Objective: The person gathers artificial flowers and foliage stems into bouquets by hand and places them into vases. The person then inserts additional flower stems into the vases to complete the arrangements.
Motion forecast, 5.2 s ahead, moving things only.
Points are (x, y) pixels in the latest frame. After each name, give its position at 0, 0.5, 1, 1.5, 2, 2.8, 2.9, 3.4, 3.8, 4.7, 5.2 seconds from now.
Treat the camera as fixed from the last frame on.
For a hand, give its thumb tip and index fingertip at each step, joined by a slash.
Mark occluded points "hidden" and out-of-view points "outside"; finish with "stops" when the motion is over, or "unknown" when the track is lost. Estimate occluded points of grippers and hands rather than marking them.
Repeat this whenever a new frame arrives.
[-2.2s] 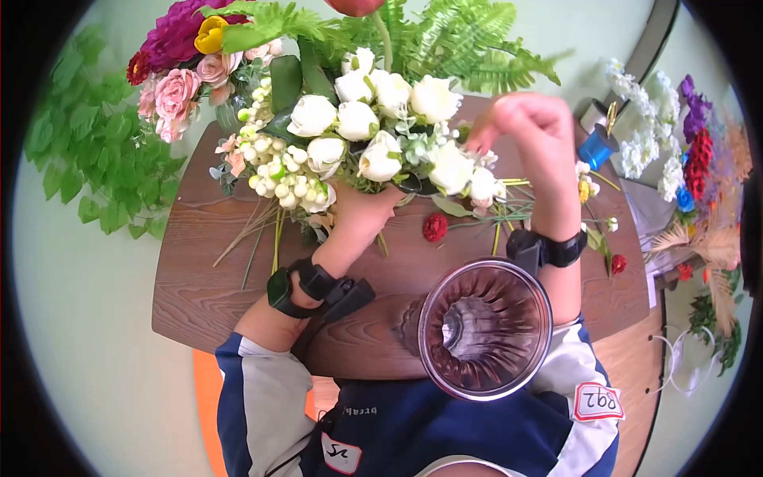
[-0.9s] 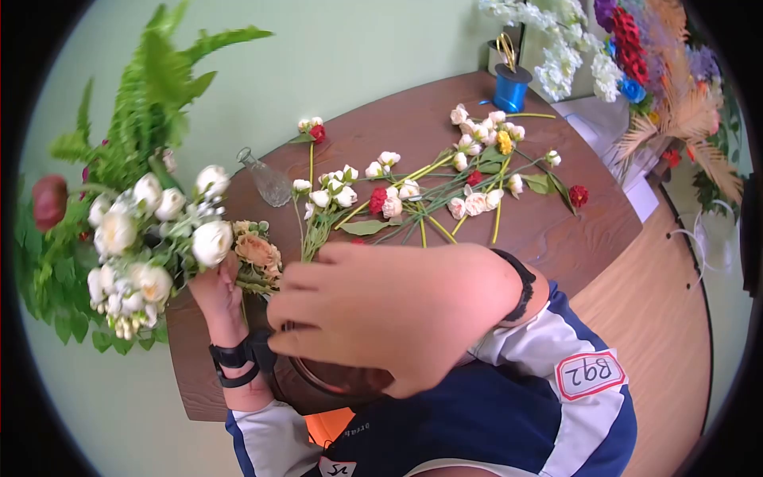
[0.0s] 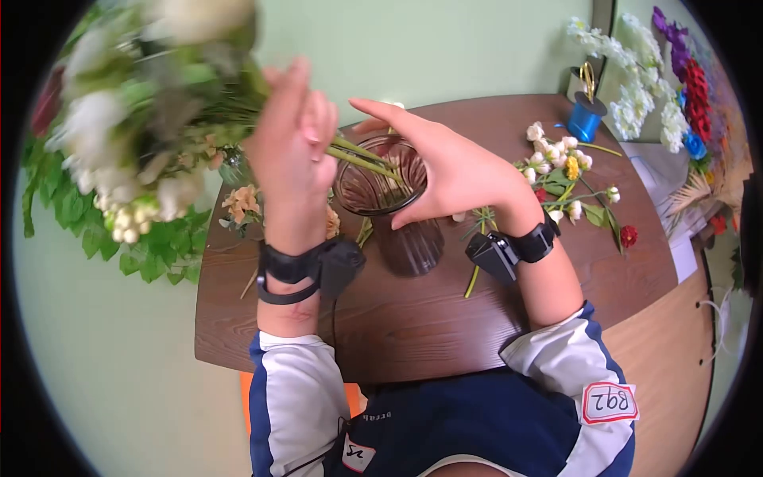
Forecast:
purple ribbed glass vase: (399, 215) (393, 220) (398, 237) stops
white rose, berry and fern bouquet: (137, 101) (301, 81) (352, 85) (353, 116) (368, 115) (371, 132) (362, 132) (367, 145) stops
pale pink ruffled flower stem: (551, 153) (551, 153) (551, 153) (551, 153) (551, 153) (551, 153) (551, 153) (551, 153) (551, 153) (552, 153) (562, 122)
left hand: (291, 61)/(288, 98) (370, 134)/(362, 131) (387, 163)/(370, 124) (360, 179)/(344, 139) (369, 192)/(362, 162) (251, 195)/(240, 143) (277, 198)/(252, 123) (267, 191)/(250, 146) (231, 221)/(223, 113) (150, 212)/(159, 167) (450, 357)/(468, 301)
right hand: (398, 219)/(361, 102) (369, 188)/(360, 91) (356, 160)/(354, 136) (391, 164)/(378, 127) (376, 178)/(371, 133) (498, 123)/(493, 109) (470, 125)/(462, 85) (455, 191)/(417, 118) (532, 72)/(526, 72) (546, 164)/(538, 150) (594, 136)/(578, 121)

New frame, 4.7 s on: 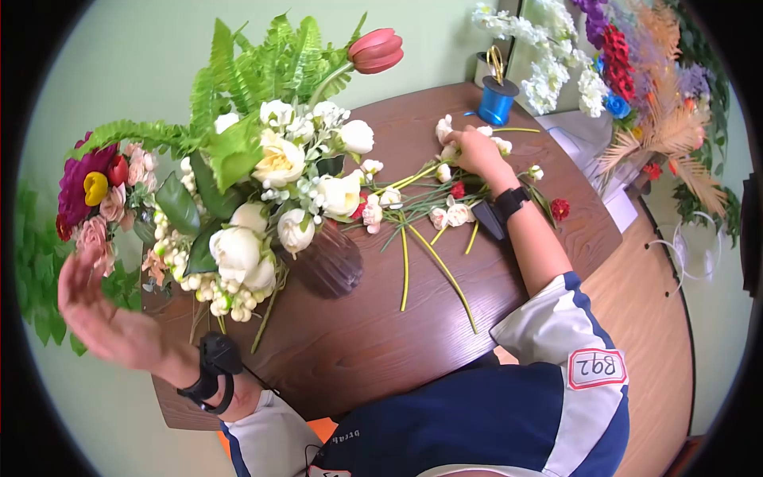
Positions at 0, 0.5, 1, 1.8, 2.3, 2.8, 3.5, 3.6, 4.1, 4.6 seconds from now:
white rose, berry and fern bouquet: (262, 185) (262, 185) (262, 185) (232, 177) (220, 176) (229, 166) (216, 132) (217, 141) (238, 162) (250, 176)
pale pink ruffled flower stem: (465, 143) (460, 121) (324, 375) hidden outside (119, 232) (178, 267) (220, 266) (264, 271) (266, 270)
left hand: (75, 307)/(71, 254) (389, 399)/(386, 351) (340, 366)/(342, 336) unknown
right hand: (460, 155)/(449, 143) (506, 128)/(485, 116) (377, 346)/(335, 353) (252, 218)/(194, 222) (208, 202)/(171, 199) (218, 218)/(185, 209) (253, 195)/(227, 179) (255, 199)/(223, 183) (266, 214)/(215, 191) (431, 206)/(418, 196)

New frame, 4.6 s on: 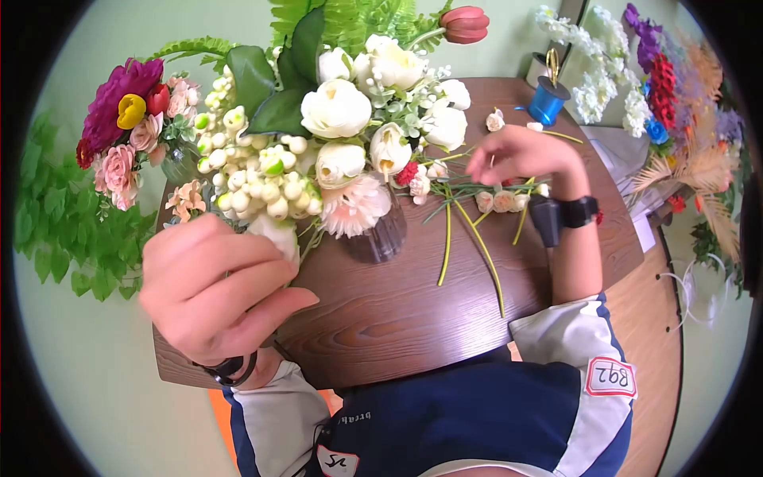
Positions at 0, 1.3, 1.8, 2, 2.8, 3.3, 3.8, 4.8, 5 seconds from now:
white rose, berry and fern bouquet: (328, 119) (328, 119) (328, 119) (328, 119) (328, 119) (328, 119) (328, 119) (332, 79) (338, 80)
blush and cream rose stem: (502, 202) (490, 184) (478, 220) (500, 170) (503, 201) (460, 286) hidden (67, 367) (74, 360)
blush and cream rose stem: hidden hidden hidden hidden (516, 129) (622, 122) (429, 269) (369, 225) (369, 225)
left hand: (310, 297)/(283, 270) (429, 281)/(408, 265) (450, 246)/(459, 189) (449, 257)/(465, 228) (436, 241)/(436, 235) (392, 302)/(412, 272) unknown
right hand: (490, 184)/(477, 173) (499, 176)/(495, 173) (514, 192)/(522, 199) (525, 154)/(530, 156) (522, 130)/(526, 121) (619, 108)/(656, 114) (406, 275)/(371, 248) (321, 257)/(320, 166) (323, 268)/(313, 173)

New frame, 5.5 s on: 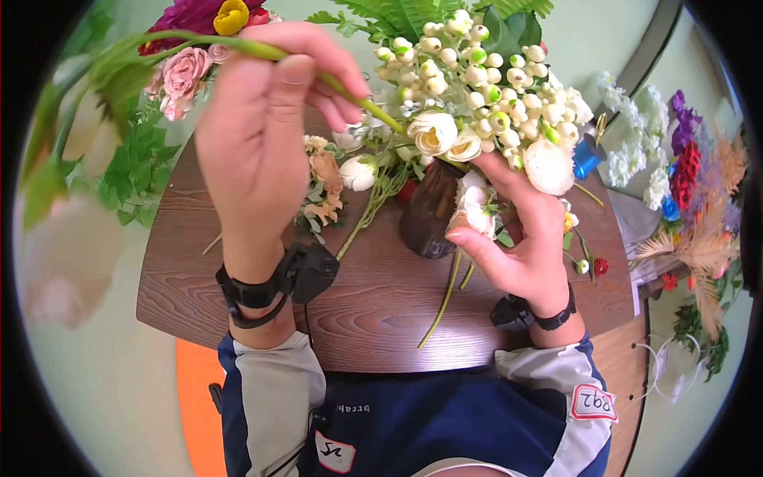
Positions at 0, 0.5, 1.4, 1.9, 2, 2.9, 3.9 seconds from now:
white rose, berry and fern bouquet: (483, 83) (481, 91) (493, 90) (491, 90) (489, 91) (487, 96) (497, 108)
blush and cream rose stem: (66, 203) (123, 143) (301, 199) (365, 210) (390, 201) (419, 173) (404, 180)
blush and cream rose stem: (473, 207) (473, 207) (473, 207) (473, 207) (473, 207) (473, 207) (460, 329)
left hand: (302, 56)/(338, 56) (342, 50)/(378, 49) (456, 185)/(432, 153) (388, 205)/(364, 180) (396, 172)/(394, 149) (413, 215)/(423, 203) (480, 309)/(490, 260)
right hand: (451, 234)/(479, 154) (451, 237)/(473, 154) (463, 233)/(483, 153) (461, 246)/(476, 163) (461, 246)/(476, 165) (472, 248)/(487, 175) (455, 358)/(459, 300)

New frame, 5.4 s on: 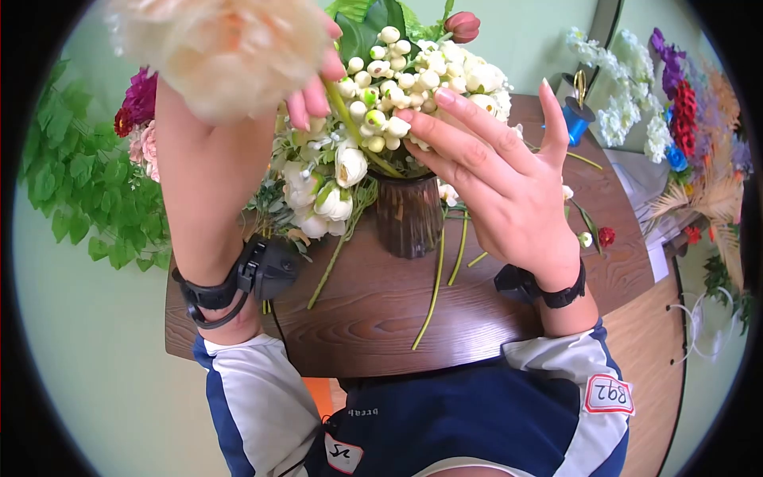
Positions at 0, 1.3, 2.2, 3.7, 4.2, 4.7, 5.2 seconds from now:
white rose, berry and fern bouquet: (405, 89) (390, 83) (392, 97) (392, 101) (395, 107) (393, 106) (400, 105)
blush and cream rose stem: (221, 48) (363, 235) (396, 193) (400, 180) (436, 170) stops
left hand: (297, 21)/(322, 30) (366, 225)/(343, 183) (360, 222)/(381, 213) (277, 127)/(288, 135) (259, 125)/(284, 123) unknown
right hand: (458, 167)/(427, 149) (465, 169)/(437, 157) (451, 217)/(443, 200) (450, 203)/(434, 190) (468, 247)/(463, 244) (453, 203)/(456, 178) (432, 196)/(427, 139)

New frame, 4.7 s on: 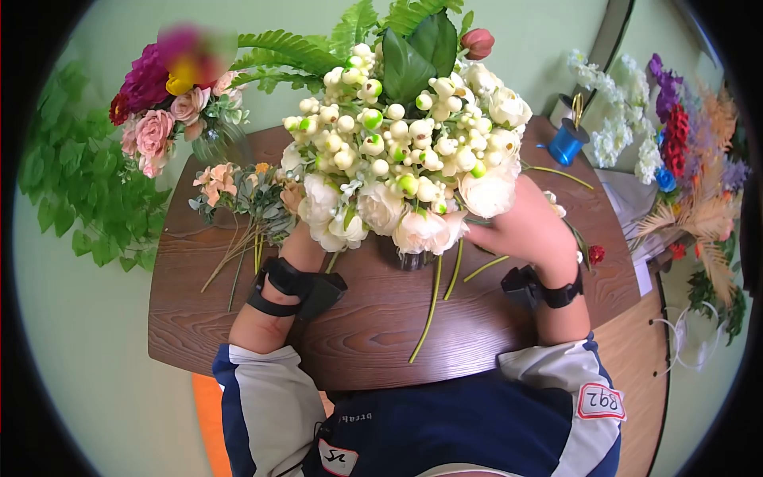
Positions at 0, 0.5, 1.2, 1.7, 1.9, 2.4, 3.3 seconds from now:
white rose, berry and fern bouquet: (405, 119) (411, 118) (403, 112) (405, 110) (405, 109) (407, 116) (391, 113)
small pale pink rose stem: hidden hidden hidden hidden (515, 158) (507, 167) (399, 347)
right hand: (460, 221)/(464, 197) (440, 213)/(437, 155) (439, 196)/(424, 181) (475, 197)/(474, 172) (524, 179)/(529, 164) (522, 175)/(518, 154) (426, 330)/(415, 309)

